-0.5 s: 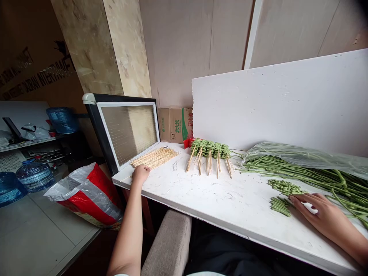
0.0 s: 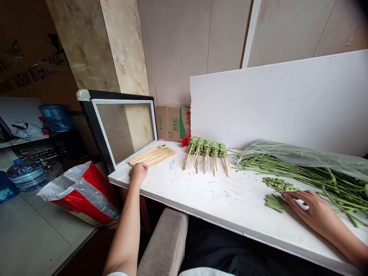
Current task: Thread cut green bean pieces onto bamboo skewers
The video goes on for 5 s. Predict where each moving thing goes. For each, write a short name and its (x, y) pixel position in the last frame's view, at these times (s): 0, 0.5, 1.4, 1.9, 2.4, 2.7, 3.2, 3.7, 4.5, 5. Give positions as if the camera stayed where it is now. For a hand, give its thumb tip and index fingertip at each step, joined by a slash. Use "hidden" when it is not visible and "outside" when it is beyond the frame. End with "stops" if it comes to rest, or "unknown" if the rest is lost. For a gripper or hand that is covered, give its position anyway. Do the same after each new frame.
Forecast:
bamboo skewer: hidden hidden hidden hidden hidden hidden hidden hidden (169, 159) (233, 189)
left hand: (148, 167)/(147, 169) (148, 167)/(148, 169) (149, 167)/(149, 170) (148, 167)/(146, 171) (147, 168)/(146, 170) (147, 168)/(145, 169) (143, 167)/(143, 169) (146, 170)/(144, 171) (163, 163)/(166, 161) (212, 197)/(214, 199)
right hand: (287, 200)/(284, 196) (287, 199)/(283, 196) (287, 199)/(283, 197) (286, 199)/(282, 197) (286, 199)/(282, 197) (287, 199)/(283, 197) (287, 199)/(282, 198) (287, 199)/(282, 197) (300, 194)/(295, 196) (292, 200)/(292, 205)

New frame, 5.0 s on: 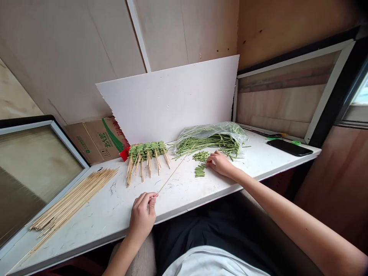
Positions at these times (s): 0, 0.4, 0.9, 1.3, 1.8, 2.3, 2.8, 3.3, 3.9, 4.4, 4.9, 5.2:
cut green bean piece: (207, 163) (203, 158) (202, 156) (202, 157) (201, 156) (201, 157) (201, 157) (201, 158) (201, 159) (201, 160) (202, 158) (201, 157)
right hand: (205, 163)/(207, 166) (202, 158)/(203, 159) (204, 156)/(202, 155) (204, 154)/(203, 154) (203, 156)/(200, 157) (203, 157)/(200, 158) (203, 157)/(201, 158) (203, 157)/(201, 159) (203, 158)/(201, 158) (202, 159)/(201, 160) (203, 157)/(201, 159) (203, 156)/(202, 160)

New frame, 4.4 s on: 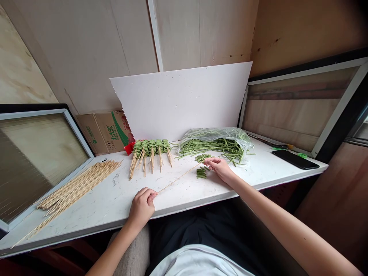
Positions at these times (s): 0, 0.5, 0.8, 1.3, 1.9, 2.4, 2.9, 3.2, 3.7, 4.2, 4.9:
cut green bean piece: (204, 162) (205, 160) (205, 159) (203, 159) (201, 157) (204, 155) (202, 156) (200, 157) (195, 160) (190, 166) (187, 171)
right hand: (205, 161)/(204, 161) (206, 159)/(204, 161) (207, 158)/(205, 162) (205, 158)/(203, 161) (203, 156)/(201, 160) (206, 153)/(204, 157) (204, 154)/(203, 157) (202, 156)/(200, 159) (196, 161)/(195, 166) (192, 166)/(191, 171) (188, 170)/(187, 174)

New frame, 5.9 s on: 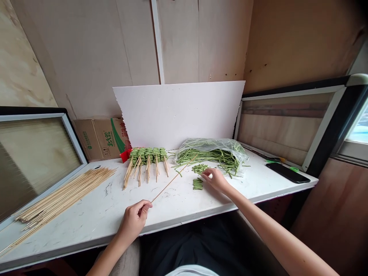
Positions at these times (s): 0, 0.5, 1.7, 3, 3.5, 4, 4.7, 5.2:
bamboo skewer: (168, 185) (171, 188) (171, 190) stops
cut green bean piece: (179, 172) (182, 179) (184, 182) stops
cut green bean piece: (201, 175) (202, 170) (203, 170) (202, 170) (202, 170) (201, 168) (187, 176) (184, 181)
left hand: (149, 204)/(150, 208) (150, 205)/(151, 209) (150, 205)/(152, 209) (149, 205)/(152, 209) (147, 205)/(150, 212) (144, 209)/(148, 214) stops
right hand: (201, 175)/(202, 177) (206, 169)/(204, 170) (205, 169)/(202, 171) (204, 168)/(203, 172) (203, 168)/(202, 170) (202, 170)/(201, 169) (190, 178)/(190, 180) (184, 184)/(185, 185)

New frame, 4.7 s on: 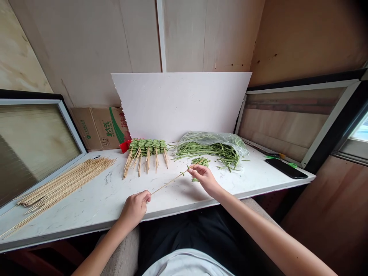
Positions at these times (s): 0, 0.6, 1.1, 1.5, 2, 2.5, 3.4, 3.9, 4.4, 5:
cut green bean piece: hidden hidden hidden (199, 172) (199, 169) (202, 164) stops
left hand: (144, 198)/(148, 203) (143, 200)/(148, 203) (146, 198)/(149, 202) (149, 194)/(150, 199) stops
right hand: (190, 170)/(190, 172) (185, 176)/(186, 177) (194, 166)/(191, 163) (199, 171)/(201, 173) (199, 168)/(199, 168) (204, 163)/(204, 166) stops

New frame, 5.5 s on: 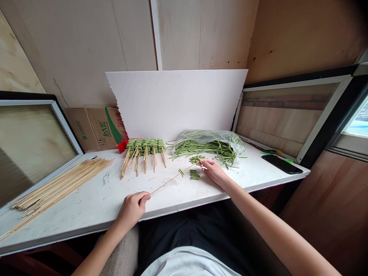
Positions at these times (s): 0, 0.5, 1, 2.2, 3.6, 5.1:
cut green bean piece: (200, 163) (200, 162) (199, 162) (184, 169) (183, 166) (184, 170)
right hand: (201, 159)/(200, 164) (201, 159)/(201, 165) (200, 159)/(199, 165) (184, 174)/(185, 173) (199, 163)/(198, 164) (202, 161)/(200, 164)

